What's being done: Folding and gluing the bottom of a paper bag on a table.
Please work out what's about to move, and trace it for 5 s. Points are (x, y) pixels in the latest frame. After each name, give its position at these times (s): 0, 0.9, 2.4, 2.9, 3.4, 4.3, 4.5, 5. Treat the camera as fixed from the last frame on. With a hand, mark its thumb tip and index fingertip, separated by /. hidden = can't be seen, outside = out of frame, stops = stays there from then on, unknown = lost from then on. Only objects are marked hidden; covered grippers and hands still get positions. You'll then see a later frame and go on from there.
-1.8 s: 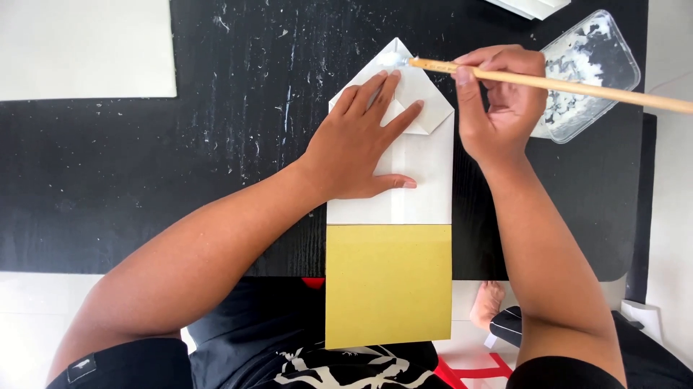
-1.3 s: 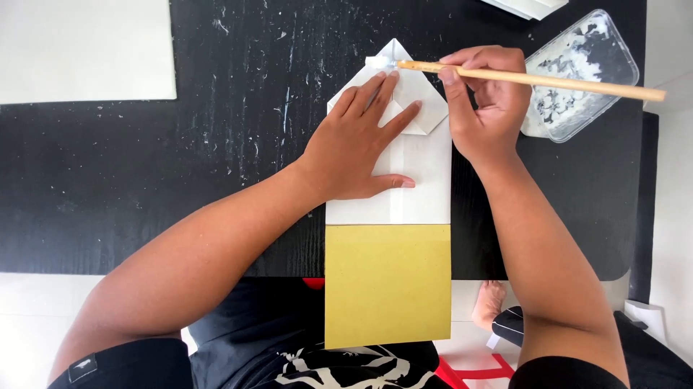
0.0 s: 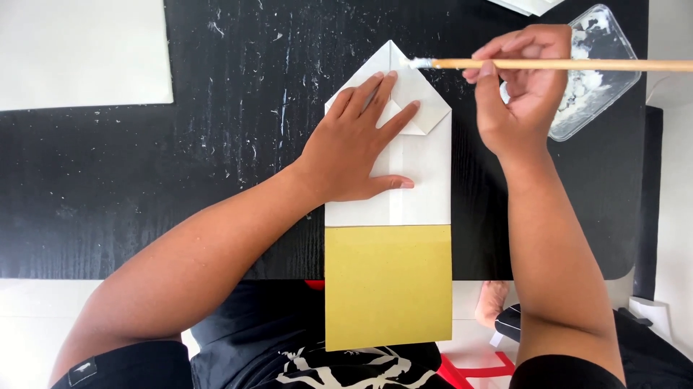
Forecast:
wooden glue brush: (552, 64) (563, 75) outside (654, 66) (689, 69) (645, 73) stops
left hand: (415, 186)/(417, 105) (415, 186)/(417, 105) (411, 173)/(423, 104) (402, 158)/(412, 120) (390, 162)/(399, 112) (388, 120)/(362, 38) (381, 121)/(364, 37) (380, 126)/(382, 40)
right hand: (487, 56)/(514, 49) (488, 66)/(512, 63) outside (655, 52)/(663, 65) (660, 43)/outside (380, 119)/(412, 39) stops

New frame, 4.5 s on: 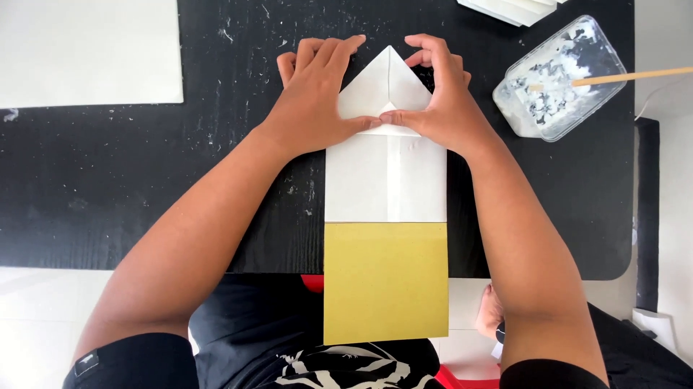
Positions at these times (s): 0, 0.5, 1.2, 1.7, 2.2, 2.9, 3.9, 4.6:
white and yellow paper bag: (387, 206) (386, 207) (387, 209) (387, 210) (386, 211) (386, 211) (390, 211) (375, 193)
left hand: (379, 123)/(363, 43) (378, 127)/(379, 45) (380, 122)/(387, 107) (379, 124)/(371, 99) (379, 125)/(367, 97) (368, 127)/(369, 104) (379, 133)/(351, 89) (363, 111)/(363, 91)
right hand: (383, 120)/(408, 45) (382, 121)/(409, 41) (389, 124)/(394, 105) (396, 131)/(396, 111) (397, 130)/(402, 103) (394, 129)/(401, 115) (394, 128)/(405, 98) (394, 120)/(399, 87)

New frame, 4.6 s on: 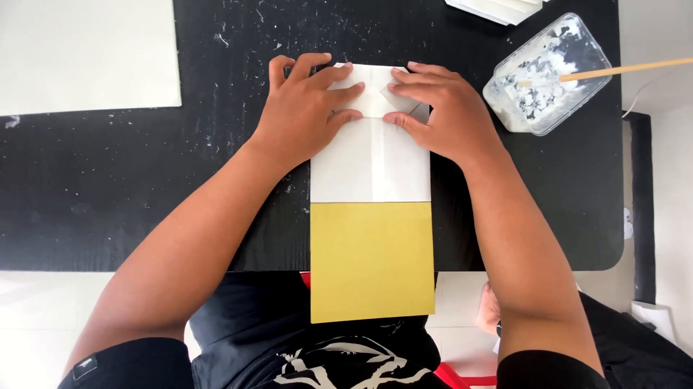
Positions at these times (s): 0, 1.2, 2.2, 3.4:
white and yellow paper bag: (371, 191) (371, 191) (368, 192) (324, 221)
left hand: (357, 112)/(357, 92) (345, 114)/(347, 95) (346, 118)/(356, 88) (342, 85)/(335, 59)
right hand: (387, 119)/(391, 87) (384, 118)/(394, 102) (379, 124)/(371, 92) (378, 113)/(372, 86)

